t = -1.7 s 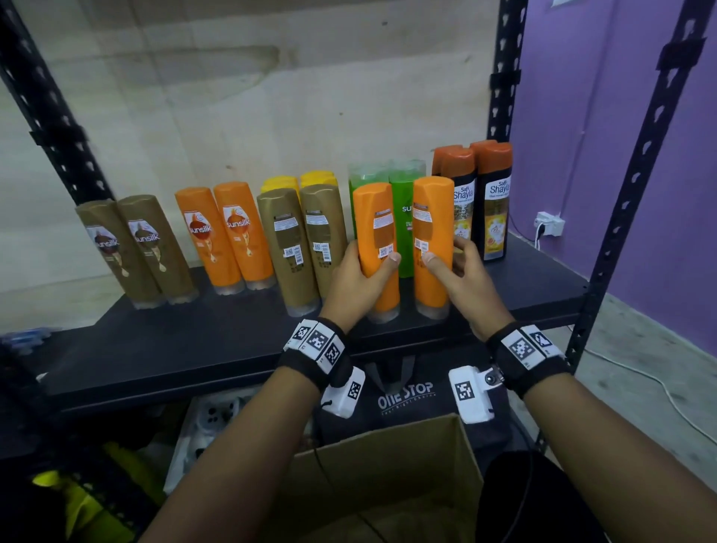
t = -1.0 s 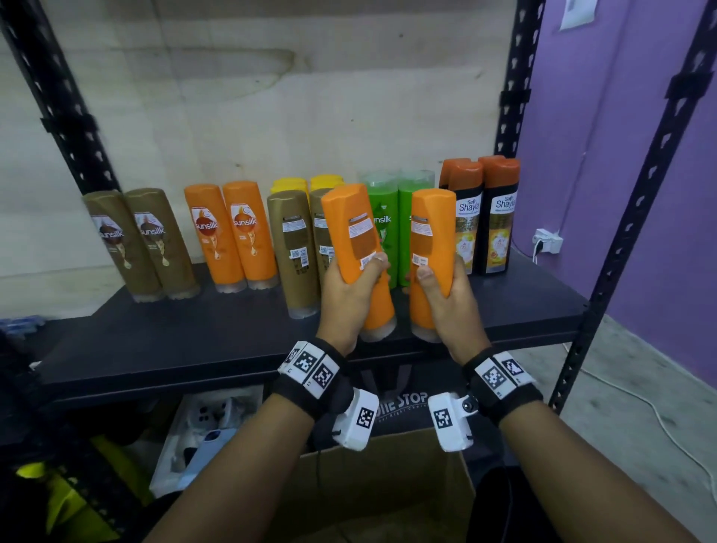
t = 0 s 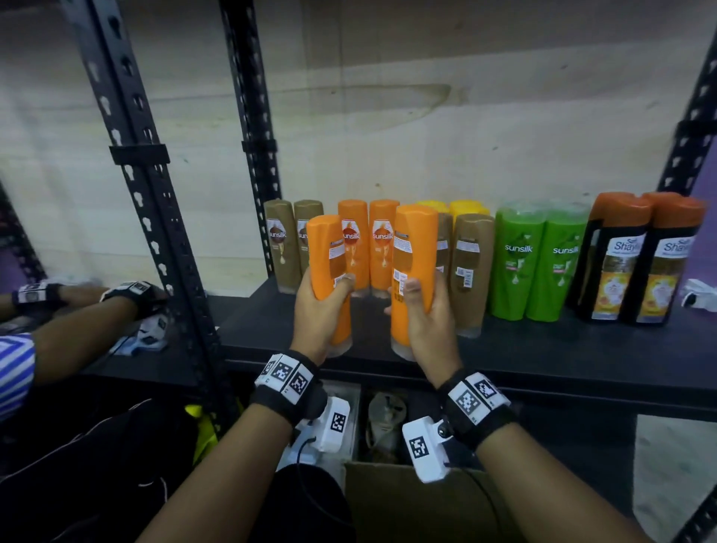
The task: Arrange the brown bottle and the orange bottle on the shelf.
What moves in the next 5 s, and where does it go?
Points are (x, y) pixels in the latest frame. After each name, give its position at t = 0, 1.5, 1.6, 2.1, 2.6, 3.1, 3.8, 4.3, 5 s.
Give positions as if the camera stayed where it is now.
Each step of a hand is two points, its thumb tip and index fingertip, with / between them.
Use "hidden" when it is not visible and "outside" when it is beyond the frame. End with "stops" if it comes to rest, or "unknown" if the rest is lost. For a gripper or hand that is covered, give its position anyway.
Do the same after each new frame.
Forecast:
orange Sunsilk bottle: (329, 282) (335, 274) (335, 275) (337, 276) (336, 277) (335, 278) (336, 277) (342, 269) (348, 257)
orange Sunsilk bottle: (412, 280) (374, 282) (373, 283) (376, 282) (376, 281) (375, 281) (375, 281) (375, 272) (381, 258)
left hand: (349, 273)/(336, 260) (321, 268)/(340, 268) (309, 270)/(341, 275) (318, 267)/(335, 270) (333, 271)/(336, 269) (339, 275)/(339, 279) (351, 294)/(326, 265) (355, 284)/(329, 260) (358, 271)/(337, 250)
right hand: (410, 279)/(412, 263) (355, 305)/(379, 283) (354, 309)/(379, 284) (357, 309)/(387, 282) (356, 307)/(385, 280) (356, 303)/(383, 279) (357, 292)/(398, 242) (365, 284)/(396, 243) (371, 270)/(401, 239)

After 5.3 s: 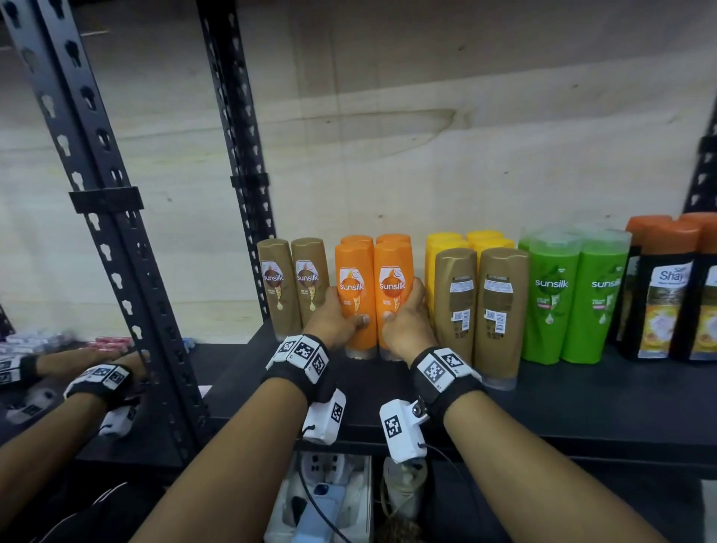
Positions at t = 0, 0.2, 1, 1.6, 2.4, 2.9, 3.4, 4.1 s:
brown Sunsilk bottle: (455, 310) (455, 310) (455, 310) (455, 310) (453, 315) (453, 323) (455, 330) (419, 336)
brown Sunsilk bottle: (501, 318) (501, 318) (501, 318) (501, 318) (500, 317) (515, 327) (526, 335) (507, 340)
left hand: (368, 315)/(343, 290) (370, 314)/(345, 290) (352, 328)/(348, 329) (435, 352)/(422, 360) (464, 343)/(437, 317) (468, 355)/(442, 329) (478, 342)/(450, 321) (448, 328)/(433, 315)
right hand: (383, 312)/(415, 275) (385, 310)/(414, 277) (387, 354)/(390, 342) (495, 377)/(494, 380) (497, 357)/(518, 329) (512, 373)/(529, 342) (513, 358)/(537, 328) (480, 345)/(485, 328)

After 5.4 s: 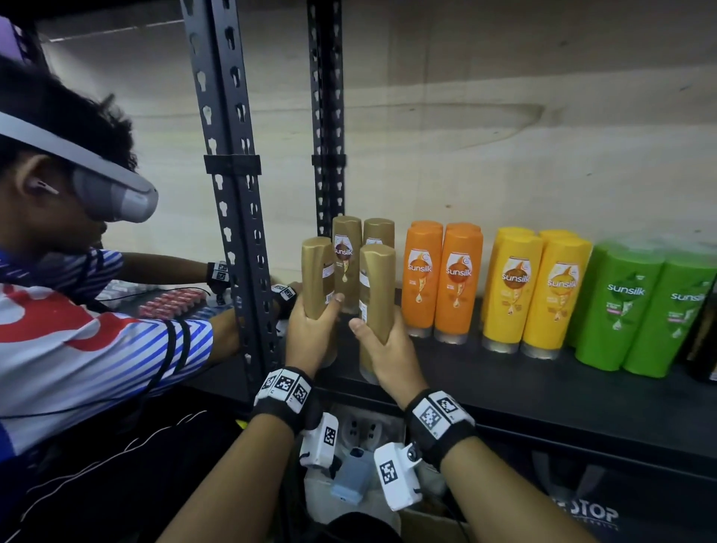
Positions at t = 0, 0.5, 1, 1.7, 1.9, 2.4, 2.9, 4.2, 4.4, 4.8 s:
brown Sunsilk bottle: (319, 298) (317, 292) (318, 294) (318, 295) (319, 295) (317, 296) (317, 296) (326, 285) (332, 279) (338, 272)
brown Sunsilk bottle: (376, 310) (363, 303) (356, 302) (354, 301) (353, 301) (353, 301) (355, 301) (361, 291) (365, 285) (369, 279)
left hand: (340, 295)/(333, 291) (328, 291)/(329, 290) (291, 284)/(325, 298) (293, 288)/(325, 302) (299, 288)/(327, 302) (309, 288)/(320, 293) (318, 290)/(320, 293) (341, 294)/(316, 268) (346, 287)/(321, 264) (351, 280)/(329, 259)
right hand: (354, 320)/(371, 299) (376, 301)/(366, 288) (358, 325)/(373, 304) (349, 330)/(371, 311) (348, 331)/(370, 313) (348, 331)/(369, 311) (348, 329)/(366, 314) (358, 305)/(384, 273) (364, 296)/(388, 267) (364, 294)/(388, 263)

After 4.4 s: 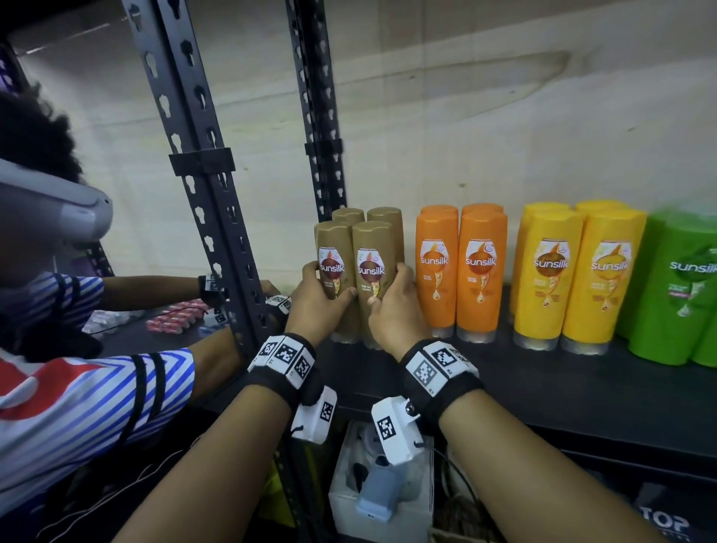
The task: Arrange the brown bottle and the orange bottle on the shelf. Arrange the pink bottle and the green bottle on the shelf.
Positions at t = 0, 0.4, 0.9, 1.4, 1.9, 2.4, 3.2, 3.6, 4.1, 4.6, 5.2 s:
brown Sunsilk bottle: (336, 281) (343, 272) (343, 272) (345, 271) (345, 250) stops
left hand: (353, 289)/(323, 264) (358, 280)/(332, 259) (355, 279)/(330, 256) (354, 289)/(345, 278) (414, 242)/(410, 263) (487, 78)/(475, 102) outside outside outside outside unknown
right hand: (373, 298)/(398, 263) (374, 295)/(397, 258) (377, 289)/(403, 255) (377, 301)/(397, 278) (451, 286)/(441, 289) (534, 93)/(511, 97) outside unknown

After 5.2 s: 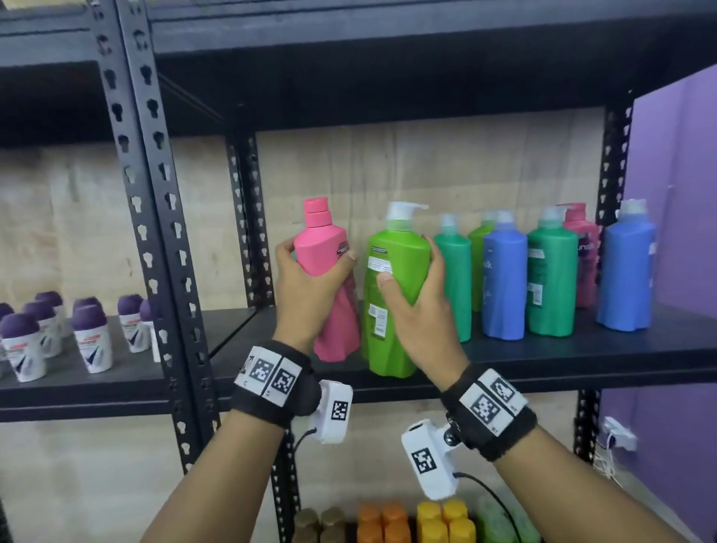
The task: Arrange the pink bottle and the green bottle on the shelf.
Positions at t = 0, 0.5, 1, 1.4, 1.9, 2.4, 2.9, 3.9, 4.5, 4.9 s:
pink pump bottle: (327, 288) (416, 303) (434, 298) (438, 288) (446, 286) (487, 282) stops
lime green pump bottle: (395, 298) (470, 304) (488, 298) (491, 295) (490, 295) (509, 295) (520, 296) (478, 291) (456, 283) (455, 283)
teal green pump bottle: (455, 282) (455, 282) (455, 282) (455, 282) (455, 282) (456, 284) (450, 286) (445, 303) stops
left hand: (350, 254)/(305, 241) (440, 272)/(403, 259) (439, 265)/(409, 253) (427, 264)/(403, 253) (396, 280)/(380, 268) (468, 252)/(447, 224) (477, 251)/(435, 220) (473, 265)/(440, 236) (476, 264)/(442, 237) (482, 261)/(442, 236)
right hand: (384, 276)/(425, 237) (459, 283)/(499, 241) (469, 285)/(514, 238) (474, 282)/(517, 238) (479, 283)/(518, 240) (500, 283)/(542, 237) (516, 283)/(571, 233) (483, 277)/(500, 235) (476, 282)/(468, 235) (479, 275)/(474, 250)

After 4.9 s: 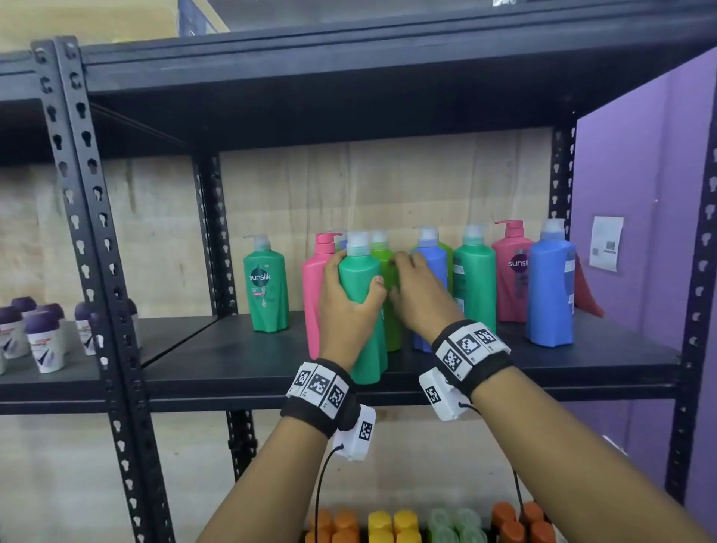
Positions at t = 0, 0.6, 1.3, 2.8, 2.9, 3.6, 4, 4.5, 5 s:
teal green pump bottle: (363, 315) (392, 311) (396, 309) (232, 317) (226, 319) (221, 313) (212, 313) stops
teal green pump bottle: (475, 287) (474, 294) (473, 293) (304, 312) (294, 315) (277, 311) (275, 312) (271, 312) (264, 310)
left hand: (379, 277)/(349, 253) (417, 275)/(378, 251) (421, 276)/(382, 251) (250, 283)/(209, 251) (241, 284)/(201, 256) (227, 286)/(198, 260) (199, 291)/(191, 288) (178, 295)/(197, 302) (191, 299)/(194, 301)
right hand: (393, 290)/(393, 265) (473, 272)/(487, 250) (462, 294)/(485, 246) (277, 308)/(302, 264) (267, 309)/(293, 266) (245, 306)/(286, 266) (266, 298)/(292, 277) (256, 321)/(285, 281) (239, 340)/(283, 290)

